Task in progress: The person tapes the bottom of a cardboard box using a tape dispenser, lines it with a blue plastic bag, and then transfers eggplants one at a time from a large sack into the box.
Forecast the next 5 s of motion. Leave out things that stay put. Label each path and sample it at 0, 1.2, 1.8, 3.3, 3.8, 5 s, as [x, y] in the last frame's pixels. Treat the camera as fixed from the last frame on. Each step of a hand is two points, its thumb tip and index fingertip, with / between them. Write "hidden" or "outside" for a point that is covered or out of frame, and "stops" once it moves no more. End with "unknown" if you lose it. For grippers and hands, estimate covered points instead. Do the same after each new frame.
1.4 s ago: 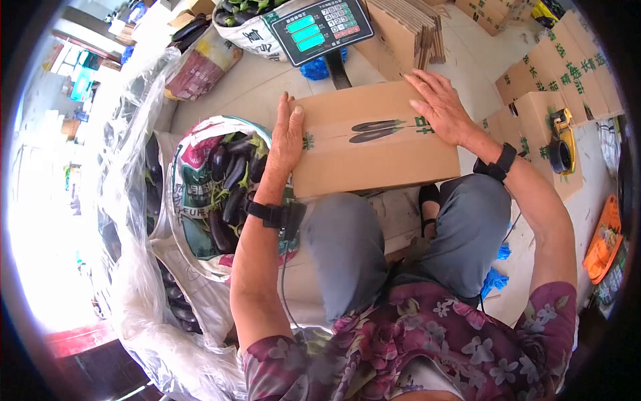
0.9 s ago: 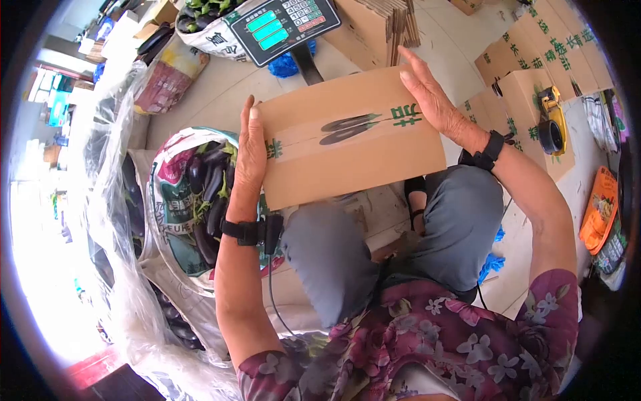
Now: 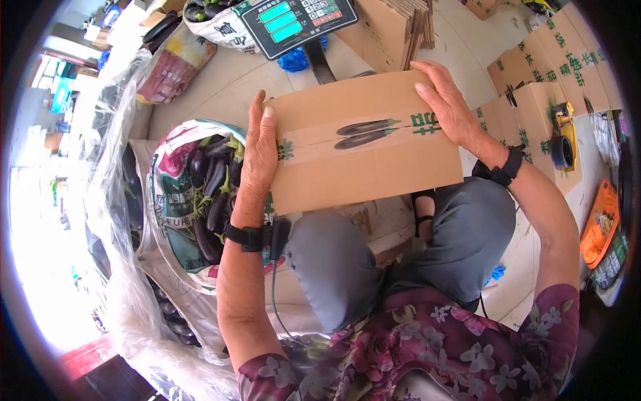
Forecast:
cardboard box with eggplant-print tape: [365, 140] [354, 147] [353, 148] [347, 151] stops
left hand: [270, 108]/[264, 94] [274, 114]/[256, 98] [276, 116]/[257, 97] [171, 76]/[208, 67] [188, 70]/[226, 69] [186, 55]/[232, 48]

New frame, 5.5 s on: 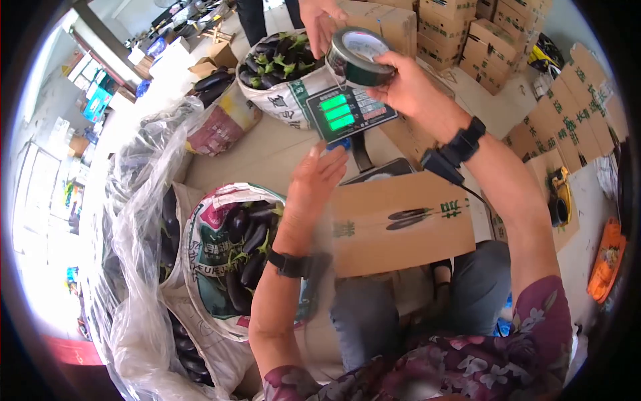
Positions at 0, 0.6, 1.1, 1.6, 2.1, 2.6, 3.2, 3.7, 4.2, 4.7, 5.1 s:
roll of printed packing tape: [361, 57] [495, 192] [503, 219] [502, 266] [497, 290] [416, 332] [432, 332] [450, 317] [432, 322] [445, 328] [452, 323]
yellow tape dispenser: [559, 195] [559, 195] [559, 195] [556, 191] [514, 203] [478, 259] [473, 250] [469, 255] [467, 281] [476, 287] [490, 277]
left hand: [311, 150]/[326, 143] [501, 243]/[475, 200] [509, 271]/[495, 207] [485, 298]/[482, 244] [467, 318]/[469, 261] [364, 358]/[394, 311] [397, 357]/[410, 296] [430, 324]/[429, 282] [417, 311]/[420, 286] [433, 314]/[428, 292] [448, 325]/[436, 287]
right hand: [375, 54]/[364, 60] [520, 213]/[491, 204] [546, 221]/[541, 203] [560, 194]/[559, 197] [521, 226]/[515, 208] [483, 292]/[466, 261] [473, 268]/[468, 249] [471, 275]/[457, 255] [459, 328]/[452, 277] [459, 326]/[450, 291] [463, 313]/[467, 277]

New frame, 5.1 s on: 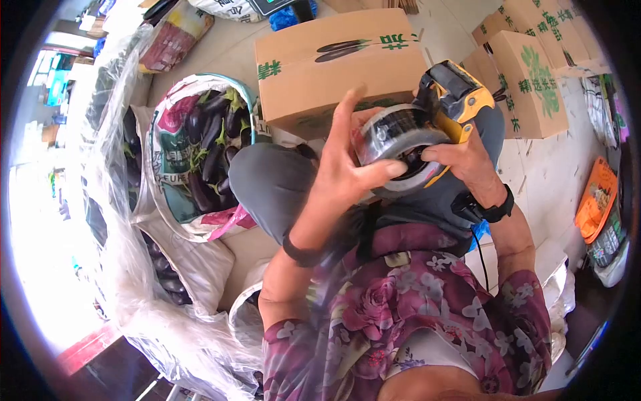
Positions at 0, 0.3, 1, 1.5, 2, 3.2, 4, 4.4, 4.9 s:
roll of printed packing tape: [401, 147] [416, 136] [396, 139] [386, 130] [373, 135] hidden [392, 192] stops
yellow tape dispenser: [454, 103] [474, 95] [462, 136] [435, 128] [407, 138] [389, 158] [396, 157] [394, 154] [389, 153]
scrap of clear tape: hidden hidden hidden hidden hidden hidden [202, 197] [239, 182] [237, 178]
left hand: [393, 145]/[373, 104] [302, 134]/[336, 120] [347, 132]/[344, 135] [335, 115]/[333, 115] [341, 133]/[337, 129] [363, 175]/[368, 170] [190, 192]/[182, 188] [242, 184]/[241, 185] [248, 180]/[243, 181]
right hand: [424, 153]/[422, 105] [446, 146]/[442, 102] [421, 172]/[425, 125] [413, 152]/[416, 102] [405, 153]/[412, 108] [401, 167]/[400, 131] [388, 193]/[397, 142] [387, 188]/[393, 137] [382, 188]/[389, 141]

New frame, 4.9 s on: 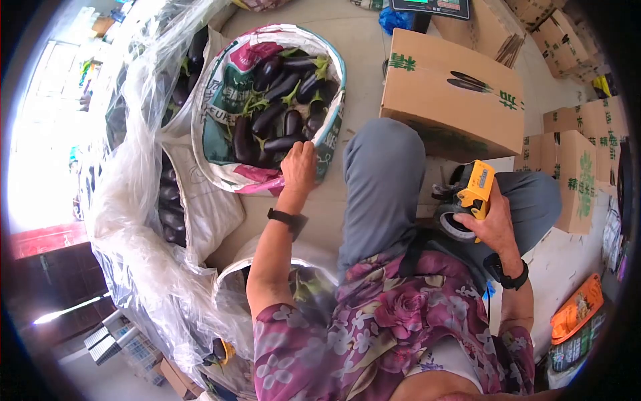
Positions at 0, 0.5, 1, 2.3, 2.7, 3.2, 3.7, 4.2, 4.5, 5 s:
roll of printed packing tape: [459, 223] [464, 224] [463, 226] [452, 215] [452, 218] [449, 224] [449, 229] [447, 235] [459, 235] [487, 205]
yellow tape dispenser: [474, 190] [474, 193] [475, 192] [469, 162] [466, 164] [464, 169] [462, 180] [464, 186] [484, 194] [537, 204]
left hand: [314, 151]/[310, 150] [311, 151]/[307, 140] [315, 156]/[312, 146] [138, 325]/[139, 327] [145, 334]/[147, 335] [155, 344]/[157, 345] [177, 380]/[180, 380] [169, 348]/[171, 348] [168, 273]/[159, 264] [477, 181]/[464, 160]
right hand: [456, 217]/[476, 180] [460, 220]/[481, 187] [460, 219]/[481, 189] [459, 203]/[472, 150] [456, 206]/[469, 152] [454, 215]/[467, 158] [451, 220]/[458, 165] [453, 227]/[459, 186] [464, 234]/[482, 177] [492, 240]/[508, 209]

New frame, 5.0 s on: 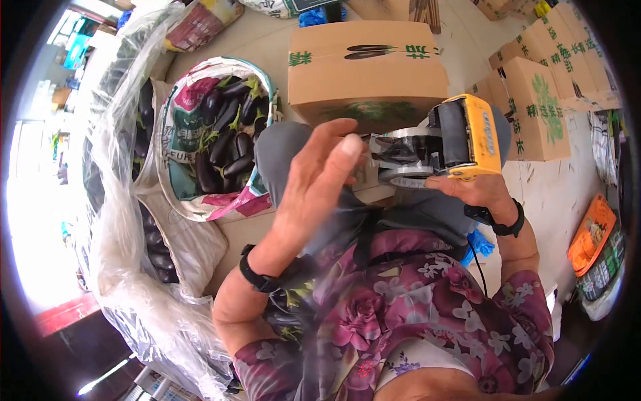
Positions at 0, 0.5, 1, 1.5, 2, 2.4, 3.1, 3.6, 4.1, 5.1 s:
roll of printed packing tape: [407, 158] [427, 129] [434, 98] [469, 67] hidden hidden [455, 81] [450, 87] [446, 88] hidden
yellow tape dispenser: [467, 138] [478, 139] [474, 113] [480, 50] [462, 51] [459, 52] [452, 61] [447, 65] [445, 66] [451, 101]
left hand: [345, 136]/[350, 123] [414, 111]/[412, 117] [418, 82]/[416, 83] [329, 23]/[332, 28] [349, 32]/[345, 35] [346, 36]/[339, 39] [343, 48]/[330, 30] [369, 29]/[358, 9] [326, 31]/[307, 13] [352, 33]/[338, 18]
right hand: [427, 193]/[433, 155] [452, 159]/[458, 117] [462, 133]/[471, 78] [482, 78]/[490, 35] [468, 72]/[473, 37] [463, 71]/[469, 38] [454, 81]/[458, 50] [449, 85]/[452, 53] [447, 86]/[449, 56] [456, 115]/[459, 92]

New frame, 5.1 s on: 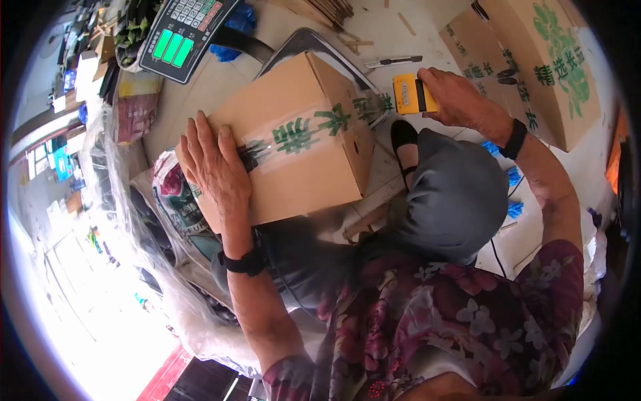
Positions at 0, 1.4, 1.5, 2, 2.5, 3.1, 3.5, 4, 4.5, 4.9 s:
cardboard box with eggplant-print tape: [280, 142] [288, 144] [285, 143] [265, 154] [277, 155] [298, 158] [314, 141] [299, 136] [290, 139] [272, 163]
roll of printed packing tape: hidden hidden hidden hidden [468, 124] [467, 150] [457, 136] hidden hidden hidden
yellow tape dispenser: [414, 94] [390, 103] [374, 107] [375, 88] [472, 80] [471, 128] [466, 119] [457, 106] stops
left hand: [221, 133]/[199, 116] [224, 130]/[200, 113] [223, 129]/[199, 114] [232, 129]/[206, 113] [227, 132]/[202, 114] [228, 135]/[205, 115] [227, 132]/[209, 112] [229, 127]/[206, 110] [226, 129]/[203, 113] [185, 178]/[170, 180]
right hand: [428, 110]/[421, 77] [426, 106]/[406, 86] [406, 109]/[387, 90] [385, 113]/[383, 102] [464, 109]/[477, 79] [464, 141]/[468, 130] [440, 106]/[447, 92] [354, 115]/[357, 122] [348, 102]/[352, 108] [349, 106]/[347, 113]

